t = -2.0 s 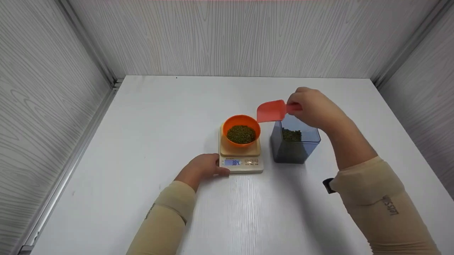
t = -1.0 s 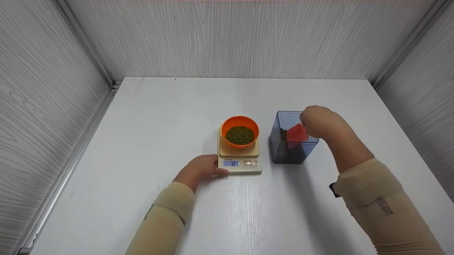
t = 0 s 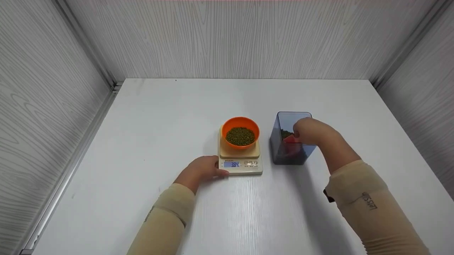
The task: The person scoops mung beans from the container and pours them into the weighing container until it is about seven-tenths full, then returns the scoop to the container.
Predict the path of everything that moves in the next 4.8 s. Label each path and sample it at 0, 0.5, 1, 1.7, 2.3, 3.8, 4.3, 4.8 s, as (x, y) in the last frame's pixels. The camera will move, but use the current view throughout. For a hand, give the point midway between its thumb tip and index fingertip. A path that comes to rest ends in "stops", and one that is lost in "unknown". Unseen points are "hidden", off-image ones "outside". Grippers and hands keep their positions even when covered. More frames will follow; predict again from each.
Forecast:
red plastic scoop: (292, 145) (290, 145) (289, 144) (295, 138) (300, 135) (303, 124) (278, 119) (269, 124)
right hand: (295, 136) (292, 137) (292, 136) (303, 131) (310, 132) (313, 123) (290, 117) (279, 120)

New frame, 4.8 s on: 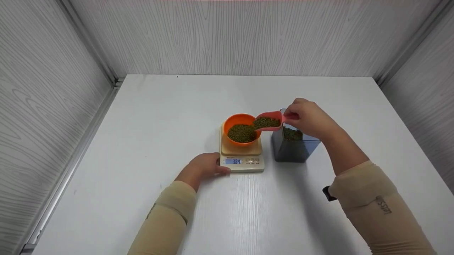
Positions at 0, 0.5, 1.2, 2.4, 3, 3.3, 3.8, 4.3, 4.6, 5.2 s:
red plastic scoop: (272, 121) (266, 121) (260, 120) (271, 111) (300, 105) (304, 115) (300, 127) (294, 131) (293, 134) (293, 140)
right hand: (281, 118) (278, 115) (270, 115) (283, 109) (313, 103) (317, 110) (309, 119) (301, 123) (299, 125) (296, 133)

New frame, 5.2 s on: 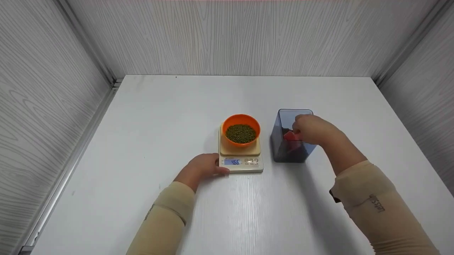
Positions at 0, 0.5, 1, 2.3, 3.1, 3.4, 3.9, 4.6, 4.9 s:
red plastic scoop: (292, 140) (291, 140) (291, 137) (303, 132) (306, 127) (306, 128) (297, 121) (273, 122) (271, 122)
right hand: (295, 133) (294, 134) (298, 131) (313, 128) (317, 127) (316, 128) (307, 120) (284, 119) (280, 119)

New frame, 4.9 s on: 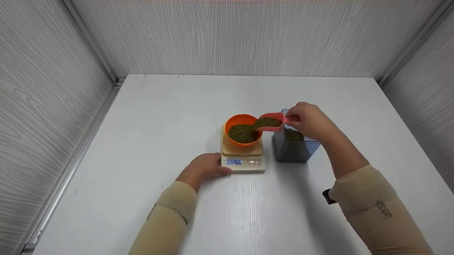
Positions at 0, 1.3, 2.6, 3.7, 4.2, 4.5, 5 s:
red plastic scoop: (273, 122) (259, 118) (286, 110) (301, 137) (302, 142) (298, 142) (293, 142)
right hand: (283, 119) (268, 114) (298, 109) (309, 127) (307, 131) (304, 133) (299, 134)

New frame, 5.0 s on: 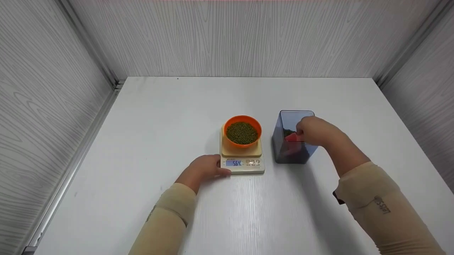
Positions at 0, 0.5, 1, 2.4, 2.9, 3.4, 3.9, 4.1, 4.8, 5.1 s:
red plastic scoop: (292, 142) (292, 139) (297, 133) (307, 132) (309, 132) (303, 124) (281, 124) (275, 123) (265, 126) (259, 127)
right hand: (298, 135) (297, 132) (306, 128) (318, 130) (319, 131) (314, 123) (291, 122) (286, 120) (276, 121) (269, 121)

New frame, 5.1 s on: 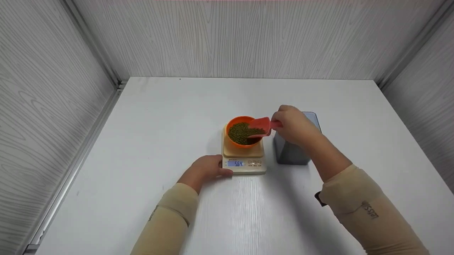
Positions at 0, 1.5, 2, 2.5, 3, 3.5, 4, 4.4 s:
red plastic scoop: (261, 127) (293, 115) (308, 122) (298, 134) (296, 140) (293, 142) (293, 141) (298, 138)
right hand: (271, 122) (307, 112) (318, 118) (305, 127) (301, 133) (297, 136) (299, 134) (307, 131)

